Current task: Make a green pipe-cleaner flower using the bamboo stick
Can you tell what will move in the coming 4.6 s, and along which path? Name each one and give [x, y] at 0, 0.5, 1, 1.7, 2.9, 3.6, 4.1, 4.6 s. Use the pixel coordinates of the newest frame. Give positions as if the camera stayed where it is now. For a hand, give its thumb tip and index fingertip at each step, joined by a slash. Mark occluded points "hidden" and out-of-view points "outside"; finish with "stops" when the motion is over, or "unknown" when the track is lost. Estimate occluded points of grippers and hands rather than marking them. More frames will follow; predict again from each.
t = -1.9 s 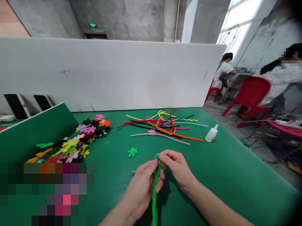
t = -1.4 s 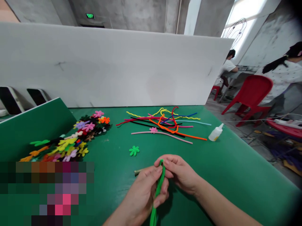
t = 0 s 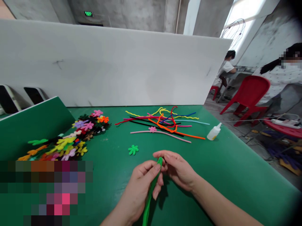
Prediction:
long green pipe cleaner: [152, 186] [152, 186] [152, 186] [149, 208] hidden [175, 221] [163, 173] [155, 183]
left hand: [163, 165]/[164, 174] [163, 165]/[165, 175] [163, 166]/[164, 173] [163, 182]/[163, 199] outside [179, 217]/outside [165, 170]/[166, 186] [159, 158]/[162, 163]
right hand: [163, 157]/[155, 157] [162, 163]/[157, 165] [161, 160]/[156, 160] [168, 183]/[160, 181] outside [181, 218]/outside [166, 166]/[169, 173] unknown

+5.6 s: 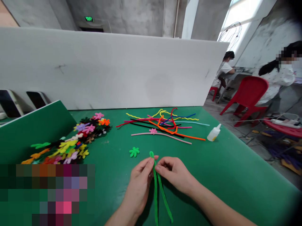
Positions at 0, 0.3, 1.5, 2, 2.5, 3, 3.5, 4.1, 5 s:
long green pipe cleaner: [156, 176] [160, 175] [157, 173] [157, 175] [159, 175] [153, 179] [152, 178] [152, 176] [155, 167]
left hand: [157, 159]/[159, 160] [158, 160]/[159, 163] [156, 160]/[156, 164] [157, 161]/[157, 167] [158, 163]/[158, 167] [158, 161]/[161, 164] [158, 161]/[157, 167] [159, 161]/[158, 169] [158, 161]/[154, 171]
right hand: [156, 167]/[161, 175] [158, 167]/[164, 173] [188, 167]/[183, 167] unknown

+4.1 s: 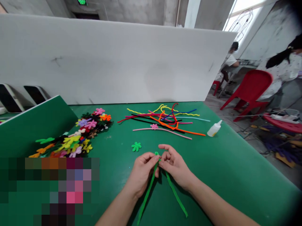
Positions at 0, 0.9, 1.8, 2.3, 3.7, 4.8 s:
long green pipe cleaner: [155, 169] [157, 161] [152, 176] [154, 169] [159, 163] [152, 177]
left hand: [161, 156]/[160, 163] [159, 155]/[156, 165] [162, 155]/[159, 164] [161, 160]/[157, 169] stops
right hand: [159, 161]/[159, 149] [162, 155]/[162, 150] [163, 162]/[160, 159] [163, 162]/[159, 160] [164, 159]/[164, 166] [162, 161]/[158, 160]

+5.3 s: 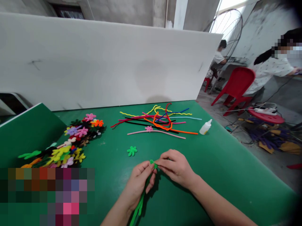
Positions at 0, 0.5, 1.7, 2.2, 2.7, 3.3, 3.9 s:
long green pipe cleaner: [147, 183] [154, 169] [156, 169] [151, 178] [150, 176] [152, 175] [149, 168]
left hand: [156, 163]/[156, 172] [158, 167]/[156, 179] [161, 170]/[160, 182] [156, 163]/[157, 173] [152, 161]/[154, 168] [147, 159]/[148, 160] [150, 161]/[150, 160]
right hand: [160, 167]/[156, 164] [161, 171]/[160, 173] [162, 171]/[164, 176] [154, 157]/[159, 163] unknown

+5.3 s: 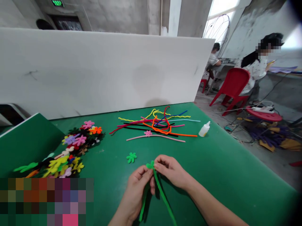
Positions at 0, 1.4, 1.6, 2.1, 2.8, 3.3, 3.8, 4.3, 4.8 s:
long green pipe cleaner: [155, 175] [155, 177] [154, 177] [151, 172] [150, 173] [149, 174] [151, 181] [148, 175] [148, 185]
left hand: [155, 169]/[154, 178] [154, 169]/[151, 178] [152, 168]/[151, 175] [146, 162]/[153, 168] [152, 168]/[153, 173] [151, 168]/[149, 179] [151, 168]/[151, 179] [150, 167]/[149, 177] [153, 169]/[151, 178]
right hand: [153, 166]/[156, 171] [154, 162]/[158, 170] [152, 169]/[157, 175] [153, 169]/[159, 175] [149, 175]/[156, 180] [151, 169]/[157, 174] [152, 164]/[156, 171] [152, 169]/[152, 167] [157, 176]/[152, 173]

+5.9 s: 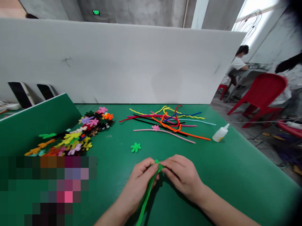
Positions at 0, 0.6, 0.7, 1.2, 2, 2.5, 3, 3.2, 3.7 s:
long green pipe cleaner: [154, 177] [154, 171] [155, 171] [157, 167] [158, 175] [161, 174] [162, 180] [163, 183] [158, 174]
left hand: [159, 163]/[156, 176] [158, 163]/[155, 175] [159, 163]/[156, 176] [161, 167]/[159, 179] [163, 168]/[162, 180] [167, 172]/[165, 184] [165, 168]/[165, 178] [169, 172]/[168, 182] [159, 162]/[159, 165]
right hand: [164, 170]/[159, 165] [167, 168]/[162, 161] [165, 169]/[161, 163] [165, 172]/[161, 174] [165, 176]/[162, 175] [166, 170]/[172, 183] [166, 166]/[171, 175] [164, 167]/[171, 178] [157, 175]/[160, 179]

